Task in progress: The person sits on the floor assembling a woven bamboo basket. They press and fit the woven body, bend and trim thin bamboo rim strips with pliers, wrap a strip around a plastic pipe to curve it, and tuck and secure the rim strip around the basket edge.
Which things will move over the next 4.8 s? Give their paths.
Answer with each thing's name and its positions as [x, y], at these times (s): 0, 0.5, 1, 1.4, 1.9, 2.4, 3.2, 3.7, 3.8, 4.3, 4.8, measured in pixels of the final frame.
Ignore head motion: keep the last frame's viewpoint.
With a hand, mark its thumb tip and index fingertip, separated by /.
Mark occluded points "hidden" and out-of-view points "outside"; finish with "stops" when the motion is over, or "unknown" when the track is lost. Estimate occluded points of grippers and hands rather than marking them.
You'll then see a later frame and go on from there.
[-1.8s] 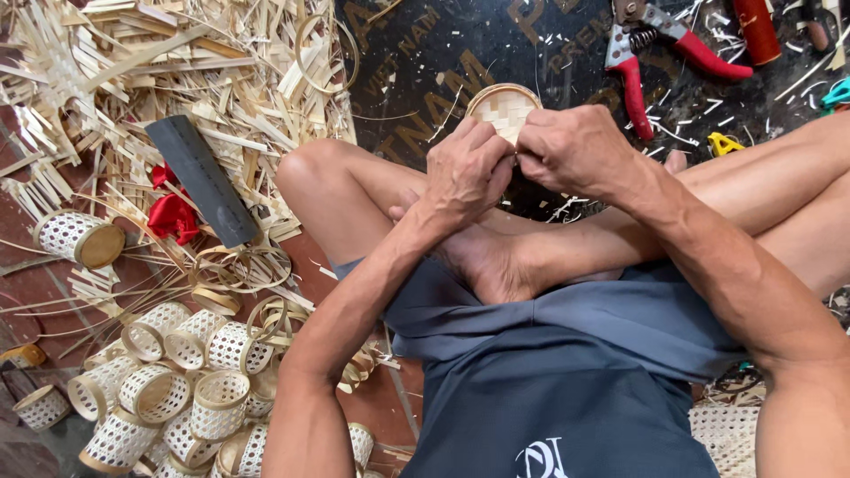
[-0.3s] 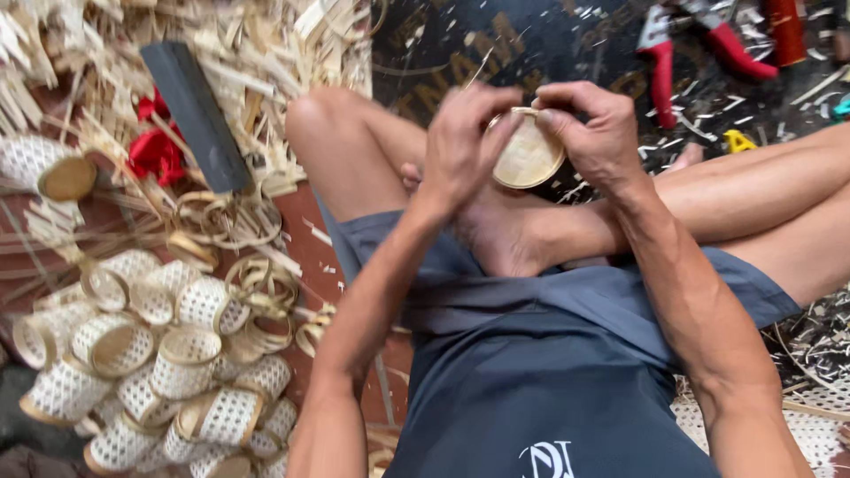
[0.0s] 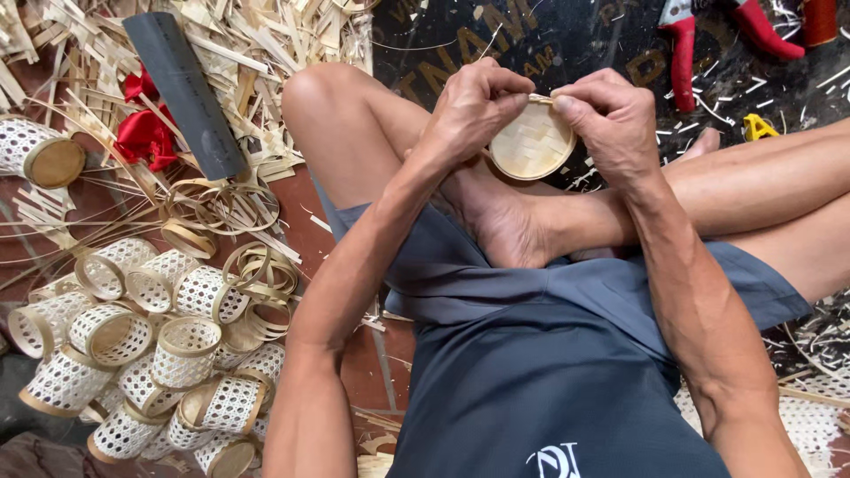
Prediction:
small woven bamboo basket: [531, 139] [533, 144] [529, 147] [531, 149] [534, 147] [533, 148] [533, 147] [532, 150] [536, 145] [544, 149] [545, 151]
left hand: [526, 100]/[526, 86] [533, 106]/[532, 102] [529, 108]/[528, 104] [531, 112]/[537, 106] [535, 107]/[536, 99] [534, 108]/[536, 99] [536, 105]/[537, 94] [535, 104]/[535, 95] [530, 108]/[531, 100] [520, 120]/[521, 114] [524, 123]/[528, 115]
right hand: [560, 98]/[557, 90] [548, 110]/[551, 102] [541, 119]/[549, 107] [546, 115]/[561, 110] [549, 115]/[557, 92] [554, 115]/[556, 100] [555, 117]/[568, 116] [554, 111]/[562, 110] [560, 113]/[563, 109] [577, 111]/[574, 114] [585, 146]/[587, 139]

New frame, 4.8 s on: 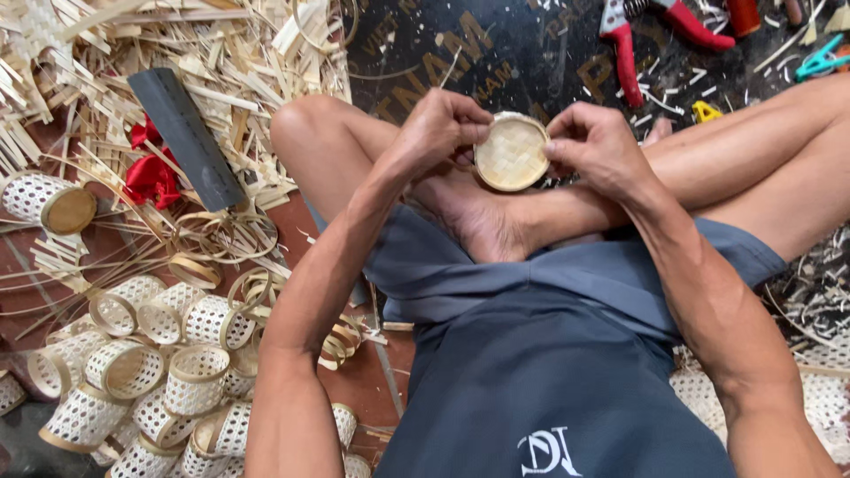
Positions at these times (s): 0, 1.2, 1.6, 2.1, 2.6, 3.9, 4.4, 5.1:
small woven bamboo basket: [513, 153] [511, 84] [511, 84] [511, 84] [562, 79] [553, 103] [571, 153] [573, 174]
gray plastic pipe: [342, 271] [342, 271] [291, 260] [367, 88] [445, 26] stops
left hand: [488, 129]/[492, 122] [271, 177]/[262, 177] [305, 215]/[291, 211] [375, 19]/outside [499, 6]/outside [505, 165]/[484, 140] [507, 185]/[507, 139] [485, 167]/[509, 141]
right hand: [546, 144]/[548, 137] [625, 57]/[619, 53] [626, 59]/[619, 57] [532, 104]/[560, 78] [630, 55]/[635, 41] [593, 154]/[624, 110] [662, 129]/[627, 111] [688, 172]/[666, 150]

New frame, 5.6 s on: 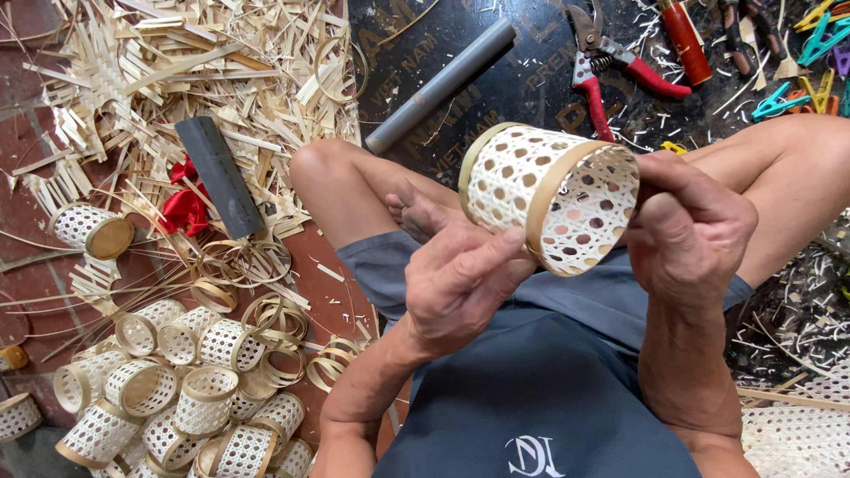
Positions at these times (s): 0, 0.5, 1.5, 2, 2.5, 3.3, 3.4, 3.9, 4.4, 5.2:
small woven bamboo basket: [547, 198] [549, 197] [519, 162] [525, 167] [515, 176] [515, 160] [513, 160] [515, 151] [514, 169] [528, 153]
gray plastic pipe: [440, 88] [440, 88] [440, 88] [440, 88] [438, 81] [572, 160] [566, 163] [556, 163] [544, 157] [556, 182]
left hand: [527, 263]/[518, 233] [523, 275]/[490, 236] [497, 137]/[502, 132] [503, 139]/[500, 144] [499, 144]/[487, 157] [497, 141]/[495, 141] [497, 145]/[494, 146] [499, 143]/[498, 142] [499, 149]/[493, 155] [502, 146]/[492, 158]
right hand: [655, 210]/[637, 160] [618, 219]/[634, 212] [528, 127]/[531, 128] [521, 132]/[523, 129] [403, 94]/[408, 85] [539, 170]/[580, 132] [532, 179]/[574, 138] [519, 179]/[559, 137] [518, 173]/[556, 131] [528, 191]/[560, 154]

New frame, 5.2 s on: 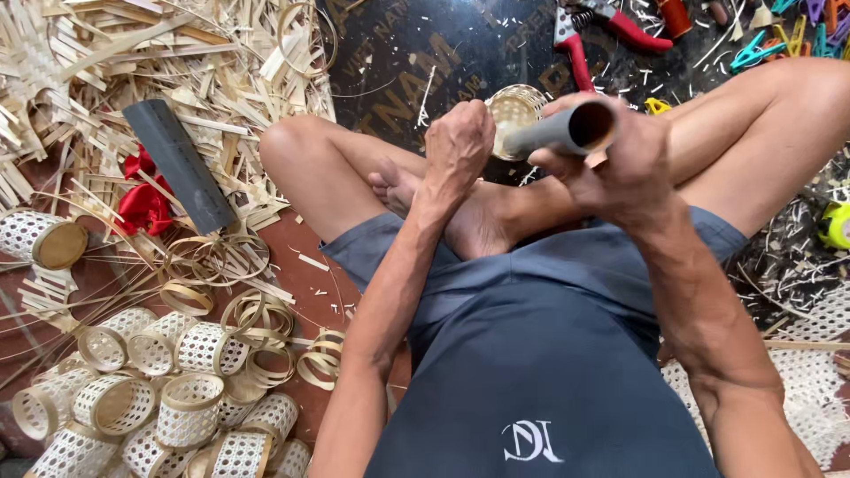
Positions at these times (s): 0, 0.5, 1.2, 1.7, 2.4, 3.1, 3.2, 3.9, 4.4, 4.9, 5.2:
small woven bamboo basket: [514, 117] [511, 121] [513, 120] [508, 115] [517, 124] [523, 133] [526, 133] [526, 131] [532, 130] [538, 133] [524, 136]
gray plastic pipe: [558, 133] [545, 129] [566, 130] [561, 109] [570, 120] [624, 141] [634, 144] [578, 136] [626, 145] [588, 132] [707, 126]
left hand: [488, 110]/[478, 124] [488, 112]/[480, 125] [488, 133]/[484, 105] [490, 132]/[487, 104] [488, 130]/[488, 103] [514, 118]/[504, 104] [507, 123]/[497, 107] [501, 124]/[498, 122] [509, 130]/[502, 106] [520, 120]/[515, 119] [493, 118]/[495, 114]
right hand: [527, 147]/[560, 103] [524, 149]/[544, 110] [540, 145]/[580, 99] [526, 127]/[574, 75] [541, 143]/[581, 93] [596, 158]/[662, 108] [607, 165]/[674, 114] [541, 165]/[592, 117] [598, 167]/[658, 117] [554, 154]/[606, 101] [706, 117]/[754, 64]

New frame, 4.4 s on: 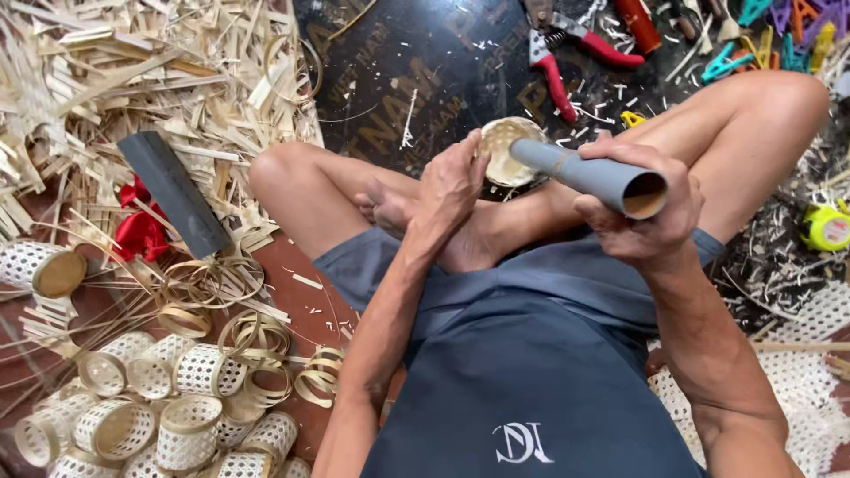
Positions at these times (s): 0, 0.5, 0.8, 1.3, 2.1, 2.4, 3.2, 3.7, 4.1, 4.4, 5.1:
small woven bamboo basket: [510, 151] [515, 154] [502, 157] [468, 137] stops
gray plastic pipe: [586, 174] [552, 161] [660, 154] outside outside outside outside outside outside outside [374, 135]
left hand: [487, 153]/[480, 129] [497, 143]/[493, 142] [471, 142]/[474, 138] [444, 142]/[435, 128] [585, 232]/[598, 218] [590, 226]/[600, 209] [585, 223]/[594, 201] [600, 217]/[612, 193] [610, 251]/[633, 228] [550, 195]/[559, 170] [341, 121]/[371, 93]
right hand: [564, 194]/[612, 148] [523, 181]/[566, 133] [659, 146]/[699, 97] outside outside outside outside outside outside outside outside

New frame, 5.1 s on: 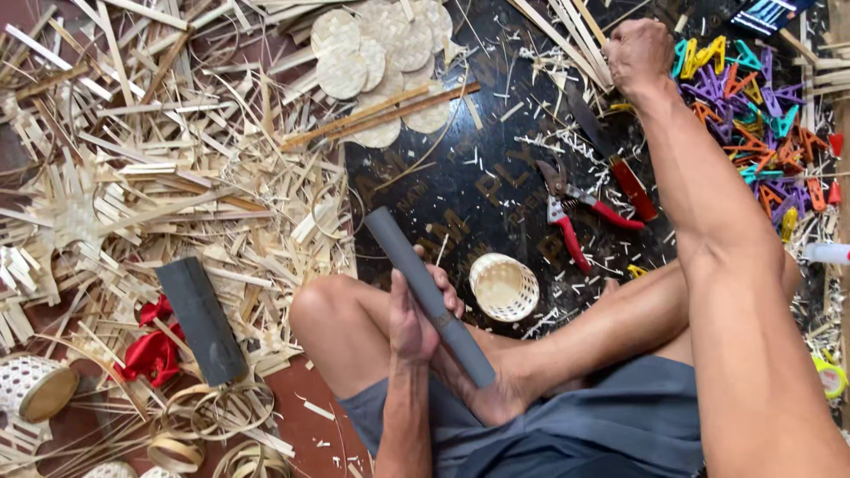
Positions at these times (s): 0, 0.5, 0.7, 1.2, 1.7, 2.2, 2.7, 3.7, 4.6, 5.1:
gray plastic pipe: [430, 297] [458, 292] [515, 314] [577, 387] [560, 385] [550, 394] [566, 447] [582, 408] [613, 406] [634, 459]
thin bamboo strip: [592, 24] [659, 66] [692, 160] [749, 370] outside outside [659, 453] [635, 431] [629, 364] [620, 443]
left hand: [393, 275]/[421, 249] [433, 266]/[451, 248] [493, 282]/[509, 280] [541, 354]/[569, 346] [514, 363]/[559, 344] [504, 375]/[555, 350] [513, 414]/[579, 427] [544, 375]/[562, 354] [602, 374]/[622, 332] [583, 426]/[603, 417]
right hand: [606, 31]/[603, 53] [652, 80]/[651, 71] [673, 205]/[669, 196] [661, 354]/[643, 335] outside outside [746, 464]/[718, 453] outside/[743, 469] [641, 386]/[642, 390] outside/[633, 402]

